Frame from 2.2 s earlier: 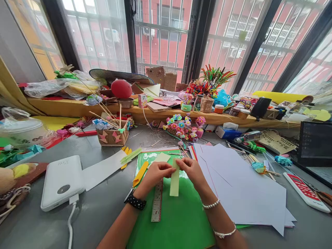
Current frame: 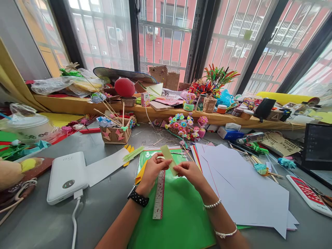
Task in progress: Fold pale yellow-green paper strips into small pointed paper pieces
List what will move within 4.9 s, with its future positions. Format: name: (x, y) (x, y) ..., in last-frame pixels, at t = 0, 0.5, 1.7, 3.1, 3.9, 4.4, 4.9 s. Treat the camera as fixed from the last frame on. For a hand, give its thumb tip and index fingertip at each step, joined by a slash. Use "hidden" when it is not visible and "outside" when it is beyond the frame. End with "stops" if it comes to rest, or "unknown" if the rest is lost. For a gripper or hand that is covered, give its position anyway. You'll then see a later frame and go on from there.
pale yellow-green paper strip: (170, 160) (170, 159) (163, 158) (170, 162) (178, 171) (175, 172) (173, 174)
left hand: (172, 160)/(167, 156) (173, 159)/(166, 154) (167, 155)/(160, 151) (172, 160)/(170, 150) (179, 165)/(179, 159) (176, 160)/(177, 159) (172, 157)/(172, 163)
right hand: (174, 167)/(174, 173) (175, 164)/(175, 168) (178, 163)/(177, 165) (181, 157)/(177, 157) (182, 158)/(179, 156) (181, 160)/(177, 157) (179, 164)/(172, 160)

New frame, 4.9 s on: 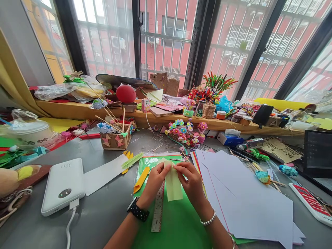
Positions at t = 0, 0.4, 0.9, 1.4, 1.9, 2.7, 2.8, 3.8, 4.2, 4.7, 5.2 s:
pale yellow-green paper strip: (173, 182) (173, 182) (173, 182) (172, 183) (173, 189) (173, 188) (173, 188) (168, 192) (164, 184) (165, 192) (163, 199)
left hand: (172, 164)/(172, 171) (173, 166)/(173, 170) (173, 165)/(173, 170) (174, 166)/(173, 168) (179, 174)/(178, 177) (179, 175)/(180, 177) (179, 176)/(180, 178) (177, 177)/(175, 184) (172, 171)/(172, 176) (175, 178)/(173, 183) (177, 187)/(175, 191)
right hand: (179, 171)/(173, 167) (179, 171)/(173, 167) (179, 171)/(173, 168) (178, 171)/(173, 168) (178, 169)/(177, 172) (178, 169)/(177, 172) (178, 169)/(177, 172) (175, 172)/(178, 180) (179, 170)/(180, 180) (175, 174)/(178, 183) (176, 174)/(179, 184)

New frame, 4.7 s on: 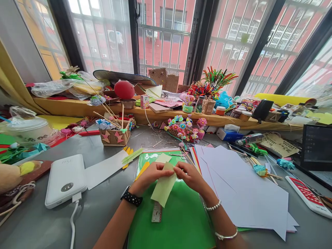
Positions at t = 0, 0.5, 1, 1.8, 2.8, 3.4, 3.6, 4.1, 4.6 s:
pale yellow-green paper strip: (164, 185) (162, 191) (176, 150) (169, 152) (176, 154) (174, 157) stops
left hand: (174, 172)/(172, 177) (176, 180)/(174, 184) (172, 163)/(170, 157) (171, 161)/(172, 161) (175, 165)/(172, 157) (176, 173)/(173, 162) (175, 170)/(174, 161) stops
right hand: (174, 168)/(177, 177) (174, 169)/(178, 178) (184, 157)/(185, 162) (183, 160)/(180, 154) (178, 166)/(175, 166) (175, 169)/(175, 169) (176, 166)/(177, 160) (176, 163)/(176, 167) (175, 165)/(175, 169)

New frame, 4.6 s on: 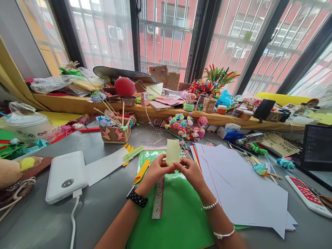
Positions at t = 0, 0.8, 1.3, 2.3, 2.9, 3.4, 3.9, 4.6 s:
pale yellow-green paper strip: (173, 153) (176, 152) (171, 154) (167, 154) (168, 154) (169, 154) (177, 170) (175, 171)
left hand: (177, 166)/(175, 158) (177, 168)/(173, 158) (175, 163)/(171, 154) (174, 162)/(169, 153) stops
right hand: (175, 163)/(175, 167) (178, 161)/(176, 168) (175, 163)/(176, 169) (173, 168)/(173, 171) (176, 163)/(177, 165) (181, 158)/(179, 162) (179, 160)/(177, 159) (181, 161)/(176, 156)

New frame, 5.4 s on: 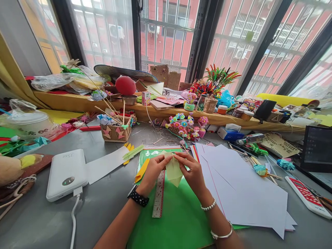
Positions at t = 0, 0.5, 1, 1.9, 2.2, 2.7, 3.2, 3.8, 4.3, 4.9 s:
pale yellow-green paper strip: (174, 171) (174, 170) (171, 170) (170, 171) stops
left hand: (173, 157)/(175, 159) (174, 160)/(176, 159) (177, 161)/(176, 168) (176, 160)/(177, 167) (175, 160)/(178, 163) (176, 161)/(178, 160) (178, 167)/(175, 159) (177, 167)/(174, 159) (176, 163)/(171, 157) (176, 166)/(172, 158)
right hand: (181, 163)/(172, 155) (181, 162)/(175, 157) (181, 158)/(177, 160) (178, 163)/(177, 161) (177, 162)/(176, 162) (177, 163)/(177, 165) (177, 163)/(177, 166) (178, 161)/(176, 165) (176, 161)/(178, 172) (178, 161)/(180, 171)

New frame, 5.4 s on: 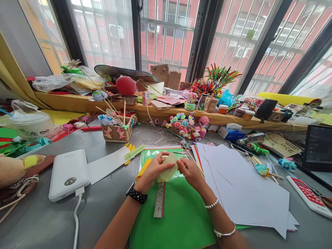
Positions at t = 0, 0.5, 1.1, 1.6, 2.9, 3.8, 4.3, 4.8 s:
pale yellow-green paper strip: (168, 168) (169, 172) (167, 170) (169, 173) (169, 155) (174, 149) (178, 151) (178, 151)
left hand: (176, 163)/(172, 156) (177, 162)/(176, 159) (171, 156)/(171, 158) (173, 157)/(174, 159) (175, 159)/(174, 158) (173, 158)/(174, 158) (176, 161)/(177, 162) (179, 166)/(178, 163)
right hand: (178, 161)/(179, 170) (178, 163)/(177, 164) (179, 161)/(177, 162) (177, 164)/(173, 164) (180, 159)/(180, 161) (183, 161)/(178, 152) (179, 164)/(177, 163) (179, 162)/(178, 162)

